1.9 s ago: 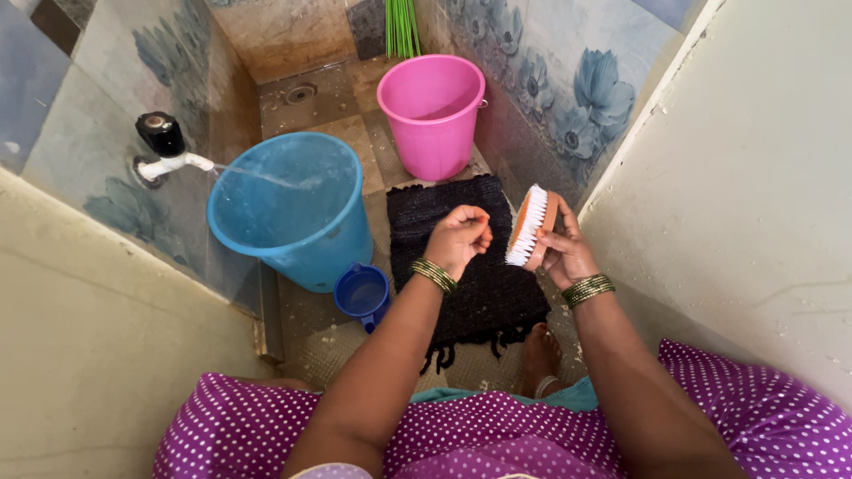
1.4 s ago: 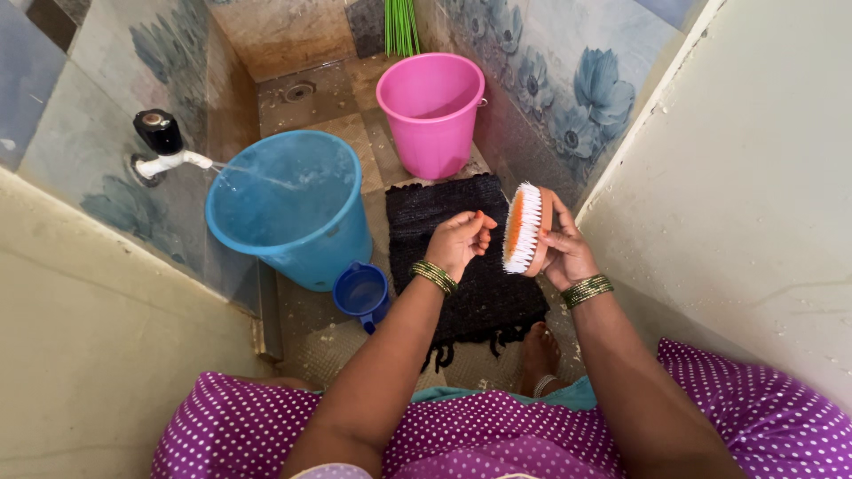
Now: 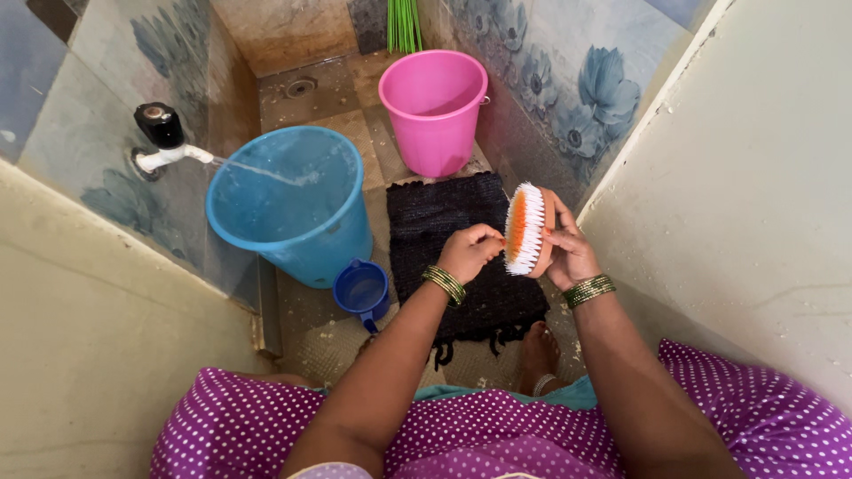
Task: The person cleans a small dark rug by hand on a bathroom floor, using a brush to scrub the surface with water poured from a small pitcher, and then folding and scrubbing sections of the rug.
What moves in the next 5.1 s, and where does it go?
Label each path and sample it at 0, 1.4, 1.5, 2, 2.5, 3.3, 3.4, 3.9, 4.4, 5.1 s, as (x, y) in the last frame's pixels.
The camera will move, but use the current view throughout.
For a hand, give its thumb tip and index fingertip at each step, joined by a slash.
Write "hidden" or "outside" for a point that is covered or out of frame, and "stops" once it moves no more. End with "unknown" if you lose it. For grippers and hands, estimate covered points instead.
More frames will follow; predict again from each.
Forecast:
orange scrub brush with white bristles: (530, 230) (471, 301) (475, 305) (482, 301) stops
left hand: (502, 242)/(502, 244) (432, 209)/(468, 220) (429, 206)/(465, 215) (437, 196)/(474, 200) (458, 197)/(498, 208) (460, 206)/(477, 216) (456, 207)/(473, 216) (448, 204)/(474, 217) (455, 204)/(495, 227) (460, 210)/(487, 227)
right hand: (545, 229)/(546, 193) (468, 279)/(472, 268) (468, 285)/(470, 276) (499, 202)/(487, 201) (494, 235)/(486, 225) (519, 222)/(515, 220) (521, 221)/(516, 219) (520, 215)/(516, 214) (501, 226)/(497, 219) (508, 220)/(506, 220)

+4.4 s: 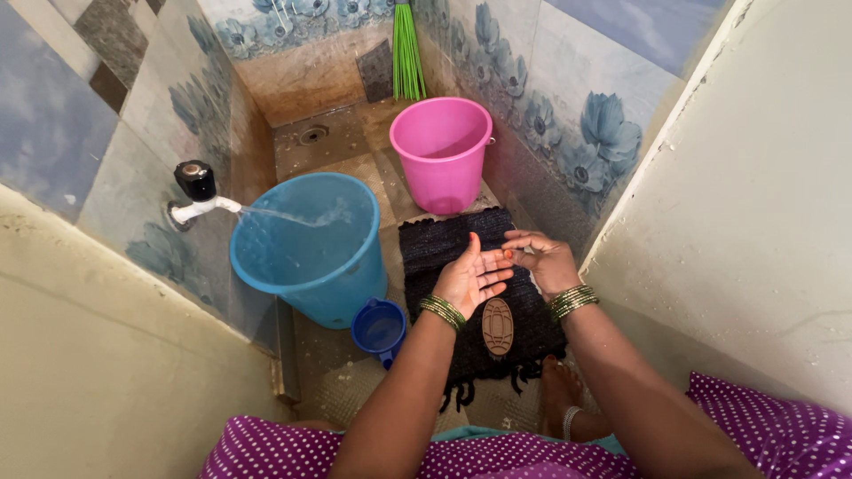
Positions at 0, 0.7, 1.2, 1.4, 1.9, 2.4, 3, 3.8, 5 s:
left hand: (469, 234)/(507, 255) (472, 239)/(499, 255) (479, 240)/(505, 253) (489, 251)/(498, 248) (487, 257)/(489, 254) (492, 264)/(490, 264) (484, 261)/(489, 262) (494, 276)/(492, 271) (496, 268)/(493, 265)
right hand: (512, 253)/(508, 246) (519, 247)/(518, 248) (509, 266)/(504, 246) (508, 278)/(494, 246) (498, 281)/(498, 234) (491, 274)/(487, 254) (502, 265)/(500, 260) (503, 262)/(502, 260) (509, 259)/(507, 263)

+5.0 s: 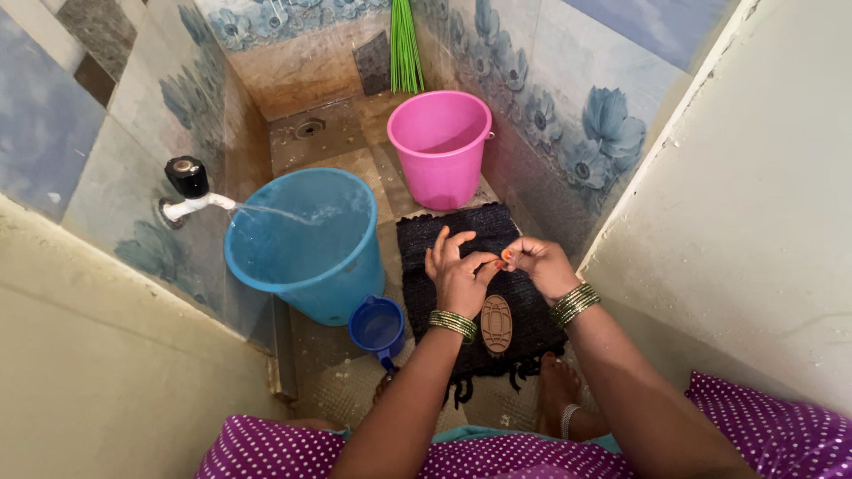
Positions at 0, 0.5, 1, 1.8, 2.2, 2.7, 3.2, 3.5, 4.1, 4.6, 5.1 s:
left hand: (497, 265)/(494, 262) (492, 265)/(485, 261) (483, 258)/(486, 259) (491, 271)/(490, 266) (481, 252)/(488, 247) (488, 255)/(492, 247) (490, 263)/(483, 262) (494, 270)/(486, 266) (473, 259)/(477, 251) (481, 260)/(479, 256) (468, 256)/(464, 254)
right hand: (510, 256)/(508, 259) (493, 279)/(479, 244) (504, 262)/(500, 257) (501, 265)/(502, 258) (501, 258)/(498, 259) (502, 258)/(498, 257) (505, 257)/(496, 252) (503, 262)/(493, 248) (506, 250)/(502, 249) (497, 246)/(492, 238) (475, 249)/(473, 240)

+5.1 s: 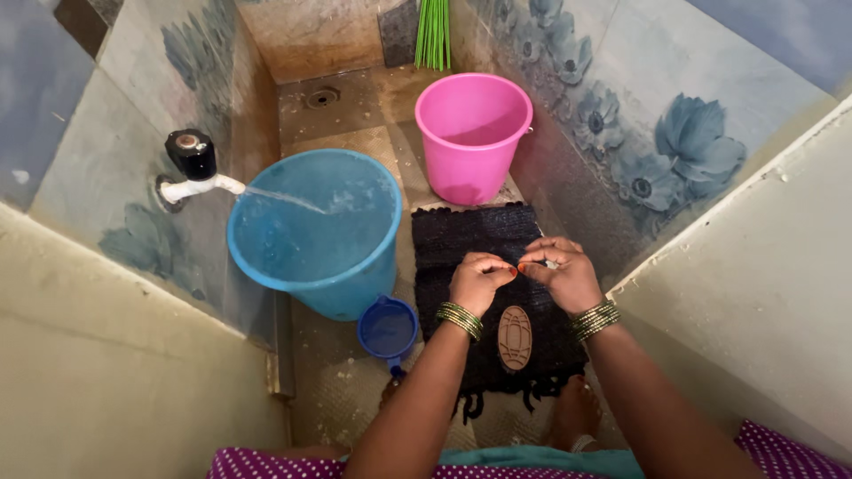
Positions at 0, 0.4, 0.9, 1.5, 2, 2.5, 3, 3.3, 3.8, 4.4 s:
small dark blue pitcher: (387, 330) (387, 330) (387, 330) (387, 330) (387, 330) (387, 330) (387, 330) (425, 315) (477, 314) (528, 328)
left hand: (513, 274)/(507, 270) (492, 258)/(499, 253) (447, 258)/(458, 258) (447, 268)/(452, 269) (457, 290)/(456, 278) (488, 294)/(492, 296) (414, 348)/(411, 341) (426, 348)/(427, 349) (478, 349)/(481, 347) (483, 305)/(482, 303)
right hand: (524, 269)/(523, 259) (510, 248)/(511, 243) (474, 227)/(476, 226) (406, 125)/(412, 119) (445, 195)/(438, 180) (493, 298)/(496, 281) (517, 304)/(522, 300) (529, 303)/(522, 300) (505, 297)/(508, 301) (544, 310)/(525, 281)

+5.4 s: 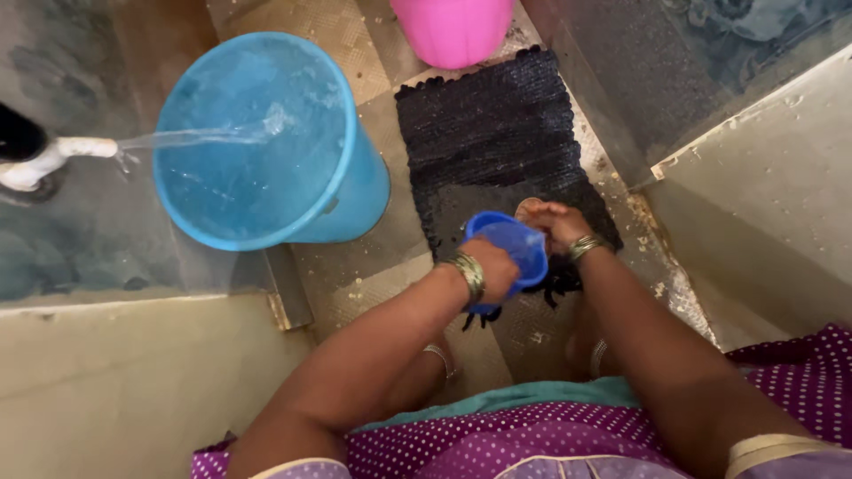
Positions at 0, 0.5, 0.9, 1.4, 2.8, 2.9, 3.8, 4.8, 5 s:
orange scrub brush with white bristles: (531, 213) (531, 213) (529, 224) (490, 232) (507, 244) (555, 215) (565, 196) (560, 171) (538, 188)
small dark blue pitcher: (509, 251) (425, 236) (377, 252) stops
small dark woven rug: (499, 173) (499, 173) (499, 173) (499, 173) (499, 173) (499, 173) (489, 172) (493, 176) (494, 192)
left hand: (503, 286)/(505, 287) (424, 277)/(427, 277) (397, 283)/(386, 271) (473, 265)/(469, 228) (451, 267)/(472, 237) (453, 264)/(472, 233) (521, 278)/(525, 270) (528, 272)/(524, 257) (525, 309)/(514, 281)
right hand: (531, 217)/(529, 209) (516, 195)/(516, 197) (507, 238)/(537, 198) (486, 250)/(483, 221) (517, 241)/(515, 229) (544, 214)/(548, 213) (562, 200)/(582, 171) (562, 175)/(582, 143) (535, 197)/(549, 165)

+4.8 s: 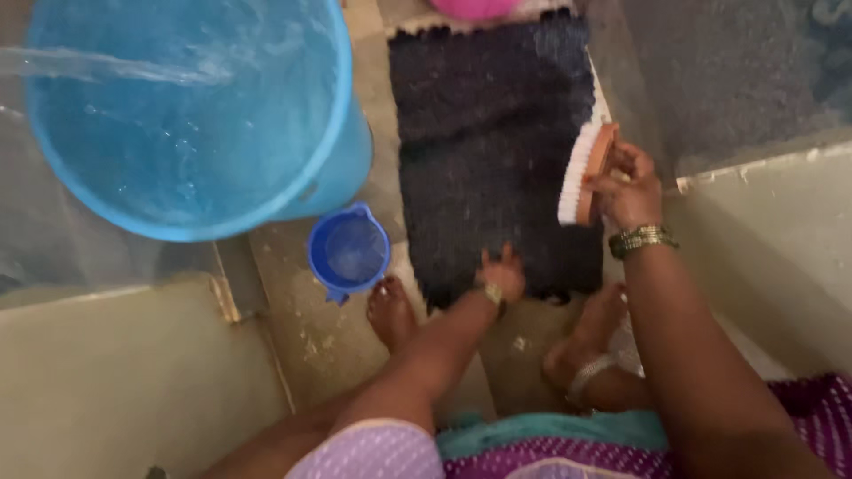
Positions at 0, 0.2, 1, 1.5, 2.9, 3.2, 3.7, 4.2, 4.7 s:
orange scrub brush with white bristles: (587, 174) (555, 190) (498, 246) (493, 272) (492, 166) (481, 181) (447, 198) (538, 207) (567, 197)
small dark woven rug: (497, 160) (499, 183) stops
left hand: (519, 275)/(516, 256) (514, 322)/(505, 286) (464, 267)/(469, 200) (462, 268)/(467, 204) (519, 302)/(520, 224) (510, 316)/(523, 239) (505, 314)/(519, 245) (488, 271)/(478, 193) (485, 270)/(478, 193)
right hand: (588, 181)/(617, 144) (549, 200)/(571, 163) (506, 245)/(497, 224) (499, 258)/(506, 238) (485, 170)/(495, 173) (494, 199)/(482, 177) (463, 218)/(451, 196) (532, 217)/(530, 204) (552, 213)/(541, 200)

